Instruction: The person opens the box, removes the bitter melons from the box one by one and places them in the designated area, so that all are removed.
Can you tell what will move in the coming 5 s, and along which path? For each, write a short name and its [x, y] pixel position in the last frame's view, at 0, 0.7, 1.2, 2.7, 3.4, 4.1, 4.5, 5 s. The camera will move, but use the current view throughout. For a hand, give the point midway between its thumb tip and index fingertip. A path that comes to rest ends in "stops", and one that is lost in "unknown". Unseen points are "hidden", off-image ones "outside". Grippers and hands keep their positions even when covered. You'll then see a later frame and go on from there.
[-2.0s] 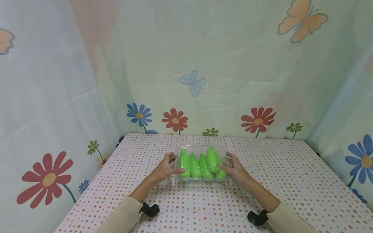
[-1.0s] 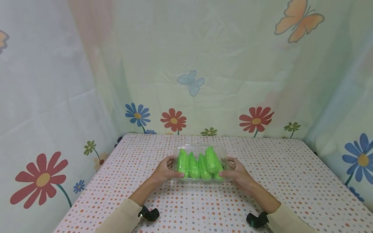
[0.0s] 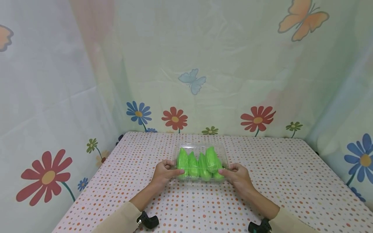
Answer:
left hand: [188, 168] [187, 173] [187, 173] [175, 160] [177, 151] [183, 149] [183, 150] [182, 153]
right hand: [231, 169] [234, 172] [234, 173] [235, 159] [236, 145] [232, 135] [232, 129] [229, 134]

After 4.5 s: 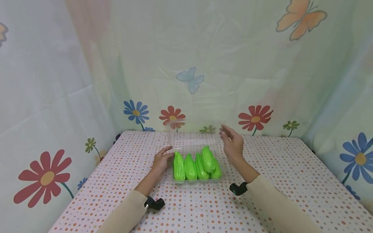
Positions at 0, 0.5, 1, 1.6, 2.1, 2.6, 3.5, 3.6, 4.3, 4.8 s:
clear plastic clamshell box: [196, 157] [196, 158] [195, 162] [195, 165] [195, 165] [195, 166] [195, 165] [195, 165] [191, 165] [190, 165]
green bitter melon: [209, 160] [209, 160] [209, 160] [209, 160] [209, 160] [209, 160] [209, 160] [209, 160] [209, 160] [206, 169]
right hand: [230, 129] [226, 133] [226, 140] [225, 146] [225, 148] [225, 147] [223, 147] [221, 148] [213, 156] [210, 159]

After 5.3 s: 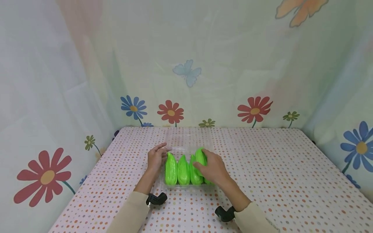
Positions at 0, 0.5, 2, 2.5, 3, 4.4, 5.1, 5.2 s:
green bitter melon: [200, 161] [200, 160] [213, 146] [219, 144] [223, 147] [224, 153] stops
right hand: [207, 155] [207, 155] [221, 141] [227, 140] [232, 141] [232, 148] stops

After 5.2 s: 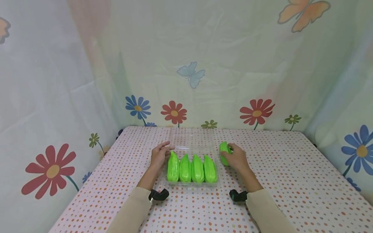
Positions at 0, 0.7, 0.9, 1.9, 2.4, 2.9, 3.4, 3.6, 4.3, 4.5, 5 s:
right hand: [234, 148] [235, 144] [235, 141] [214, 142] [206, 147] [205, 152] [201, 160] [201, 160] [203, 162] [204, 161] [204, 157]

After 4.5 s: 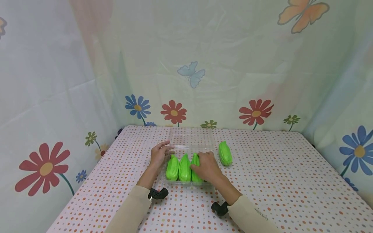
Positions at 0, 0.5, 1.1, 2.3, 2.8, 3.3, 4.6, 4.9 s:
green bitter melon: [196, 169] [197, 166] [197, 162] [209, 149] [217, 146] [223, 144] [236, 150] [236, 150]
right hand: [203, 160] [203, 156] [204, 151] [217, 139] [224, 135] [232, 134] [248, 140] [248, 140]

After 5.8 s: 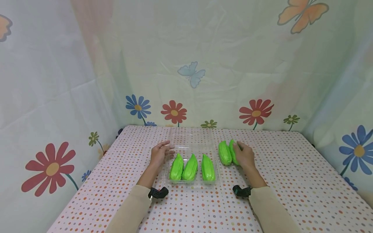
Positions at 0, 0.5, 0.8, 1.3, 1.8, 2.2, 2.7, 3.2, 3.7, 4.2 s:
right hand: [246, 142] [247, 141] [247, 137] [243, 133] [233, 130] [224, 133] [215, 140] [210, 149] [208, 155] [206, 168]

